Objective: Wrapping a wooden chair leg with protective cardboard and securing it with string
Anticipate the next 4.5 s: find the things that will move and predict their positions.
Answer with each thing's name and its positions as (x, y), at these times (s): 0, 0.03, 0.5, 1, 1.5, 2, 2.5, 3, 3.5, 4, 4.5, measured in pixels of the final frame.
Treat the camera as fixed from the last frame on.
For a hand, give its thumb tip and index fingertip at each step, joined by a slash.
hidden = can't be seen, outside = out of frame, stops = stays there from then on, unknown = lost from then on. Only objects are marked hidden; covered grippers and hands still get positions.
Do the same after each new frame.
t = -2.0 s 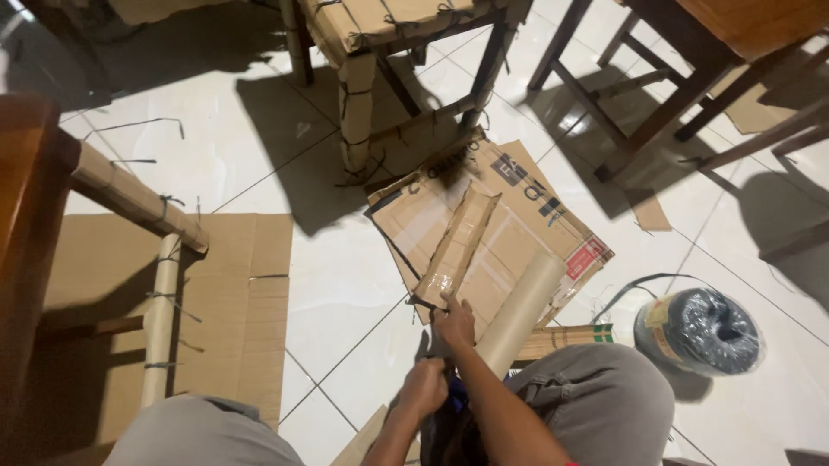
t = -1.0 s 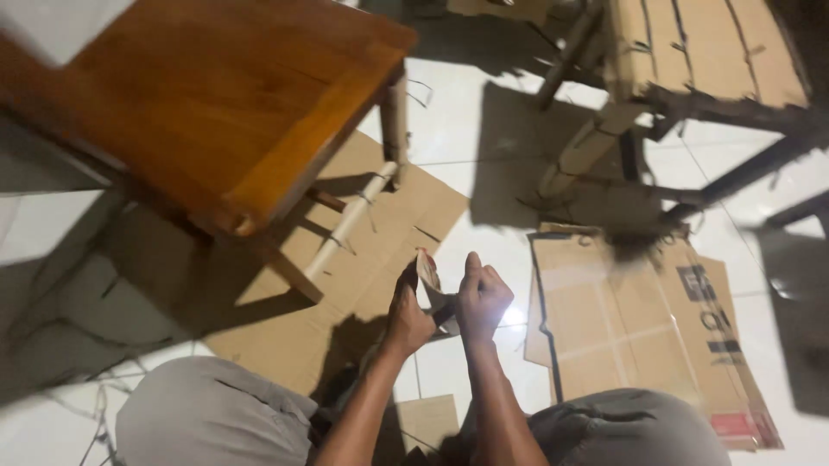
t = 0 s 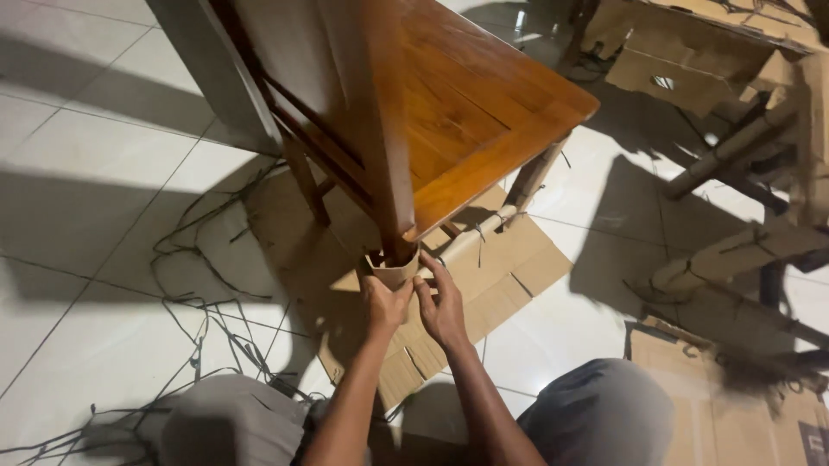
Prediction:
left hand: (416, 281)/(375, 267) (413, 281)/(376, 271) (390, 267)/(379, 244) (380, 274)/(375, 249) (388, 260)/(394, 241) (404, 267)/(399, 250) (391, 262)/(396, 249) (404, 284)/(390, 260) (424, 297)/(384, 269) (389, 330)/(361, 304) (362, 349)/(345, 338)
right hand: (418, 282)/(421, 255) (416, 279)/(419, 253) (382, 280)/(403, 249) (385, 284)/(404, 281) (388, 279)/(405, 271) (386, 279)/(405, 269) (389, 279)/(404, 271) (385, 286)/(402, 266) (398, 295)/(424, 265) (397, 331)/(426, 310) (382, 371)/(377, 359)

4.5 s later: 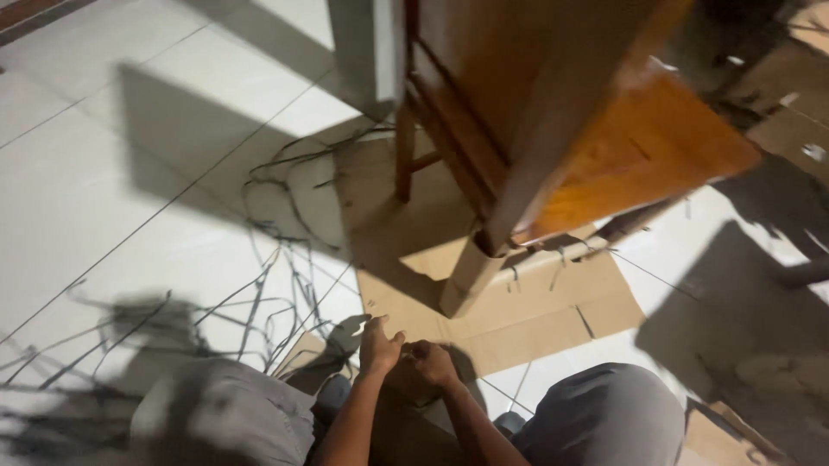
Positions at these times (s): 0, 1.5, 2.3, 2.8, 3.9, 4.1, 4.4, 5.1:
folded cardboard strip: (470, 276) (470, 276) (470, 276) (470, 276) (483, 267) (487, 274) (489, 271) (488, 283)
short black string: hidden (361, 359) (405, 296) (467, 326) (504, 267) (490, 272) (481, 272) (464, 271)
left hand: (401, 334)/(386, 318) (357, 354)/(341, 351) (389, 286)/(383, 283) (464, 346)/(464, 338) (502, 283)/(480, 253) (491, 276)/(478, 250) (485, 265)/(483, 246) (457, 265)/(456, 258)
right hand: (414, 361)/(411, 349) (374, 375)/(375, 364) (436, 311)/(429, 308) (466, 316)/(466, 319) (514, 260)/(513, 262) (505, 278)/(497, 272) (471, 275)/(486, 260) (472, 280)/(487, 270)

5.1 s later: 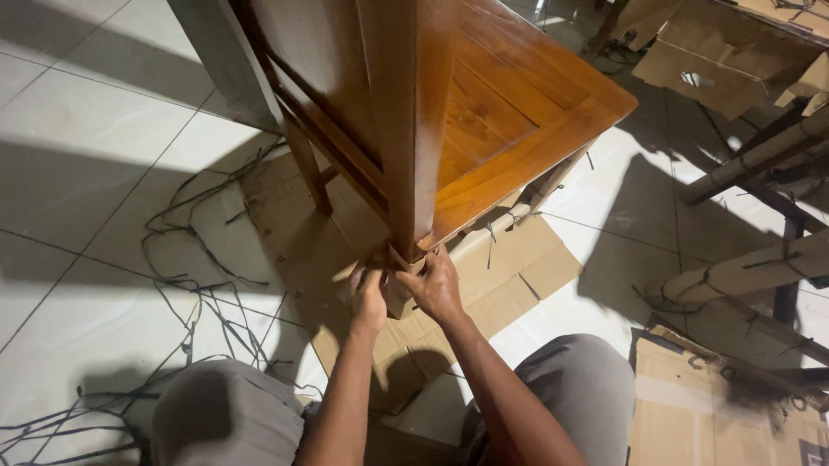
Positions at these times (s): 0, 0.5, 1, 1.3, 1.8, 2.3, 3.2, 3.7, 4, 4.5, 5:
short black string: (387, 269) (389, 267) (394, 269) (397, 275) (413, 277) (414, 289) (410, 285) stops
left hand: (383, 263)/(382, 256) (382, 273)/(386, 276) (383, 270)/(389, 273) (383, 274)/(386, 280) (409, 278)/(406, 278) (417, 282)/(414, 282) (415, 303)/(417, 295) (402, 296)/(406, 290) (401, 289)/(404, 289) (404, 281)/(402, 282) (400, 273)/(402, 276)
right hand: (391, 279)/(405, 264) (394, 277)/(405, 258) (394, 276)/(408, 258) (393, 277)/(412, 268) (422, 287)/(420, 279) (418, 310)/(412, 312) (409, 280)/(415, 279) (409, 294)/(413, 288) (418, 293)/(414, 286) (412, 289)/(412, 288) (410, 287)/(413, 286)

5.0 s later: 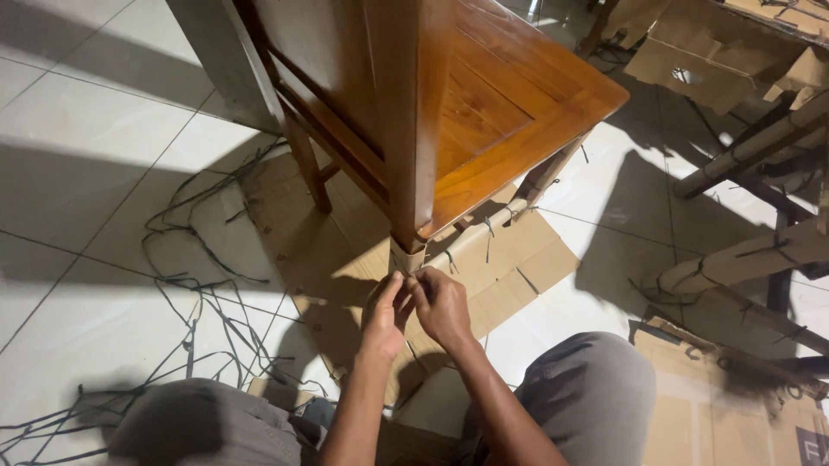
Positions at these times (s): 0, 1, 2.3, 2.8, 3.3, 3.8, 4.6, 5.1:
left hand: (398, 272)/(400, 274) (403, 287)/(404, 284) (398, 293)/(405, 289) (395, 286)/(406, 281) (391, 274)/(396, 265) (408, 275)/(402, 270) (412, 268)/(420, 266) (411, 267)/(419, 266)
right hand: (408, 284)/(411, 284) (409, 288)/(411, 279) (447, 238)/(445, 249) (446, 243)/(443, 254) (414, 268)/(418, 269) (412, 283)/(418, 277) (420, 285)/(418, 280) (423, 281)/(417, 277)

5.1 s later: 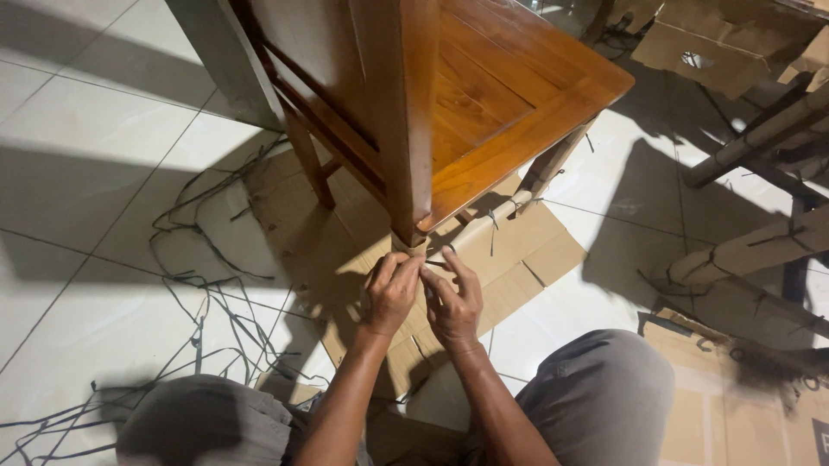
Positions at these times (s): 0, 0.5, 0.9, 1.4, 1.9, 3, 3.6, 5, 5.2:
short black string: (426, 263) (415, 265) (416, 264) (414, 266) (412, 265) (410, 268) (412, 272) (409, 257) (409, 257)
left hand: (417, 260)/(425, 259) (408, 267)/(416, 260) (410, 272)/(412, 270) (407, 271)/(412, 268) (408, 275)/(410, 269) (397, 267)/(399, 265) (399, 267)/(398, 265) (315, 365)/(299, 353) (310, 366)/(291, 358)
right hand: (429, 274)/(423, 270) (423, 272)/(416, 266) (422, 267)/(427, 262) (421, 277)/(413, 272) (414, 272)/(414, 274) (422, 279)/(429, 280) (422, 293)/(427, 294) (363, 374)/(367, 367) (360, 376)/(362, 368)

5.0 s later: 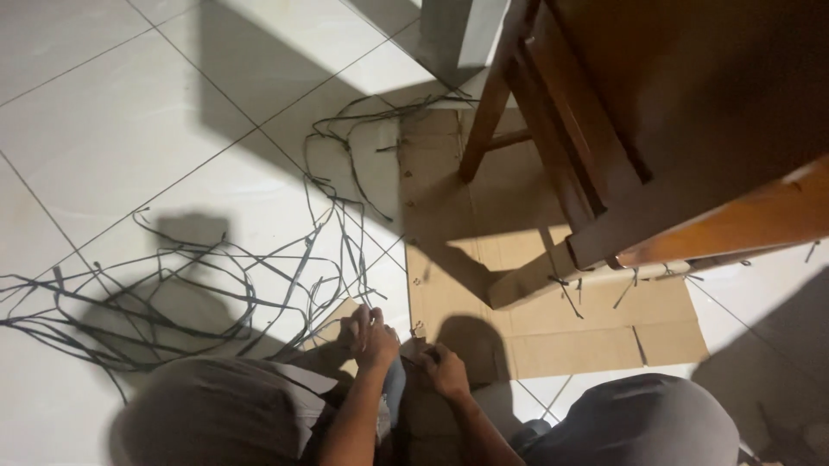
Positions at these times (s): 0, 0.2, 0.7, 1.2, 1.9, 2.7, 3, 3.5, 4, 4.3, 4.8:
short black string: (367, 302) (366, 300) (402, 314) (413, 320) (501, 345) (532, 296) (529, 299) (498, 284) (515, 306) (515, 312) (519, 318)
left hand: (387, 327)/(376, 308) (382, 325)/(368, 308) (385, 299)/(384, 300) (395, 301)/(393, 297) (486, 345)/(487, 339) (484, 292)/(482, 292) (489, 275)/(491, 274) (485, 288)/(478, 288) (507, 296)/(504, 292) (515, 305)/(512, 301) (520, 315)/(513, 309)
right hand: (423, 359)/(427, 354) (420, 359)/(422, 353) (431, 330)/(425, 338) (439, 319)/(434, 317) (524, 336)/(526, 337) (548, 302)/(545, 302) (542, 296)/(539, 297) (544, 303)/(541, 305) (530, 311)/(523, 316) (515, 323)/(512, 323) (520, 334)/(520, 326)

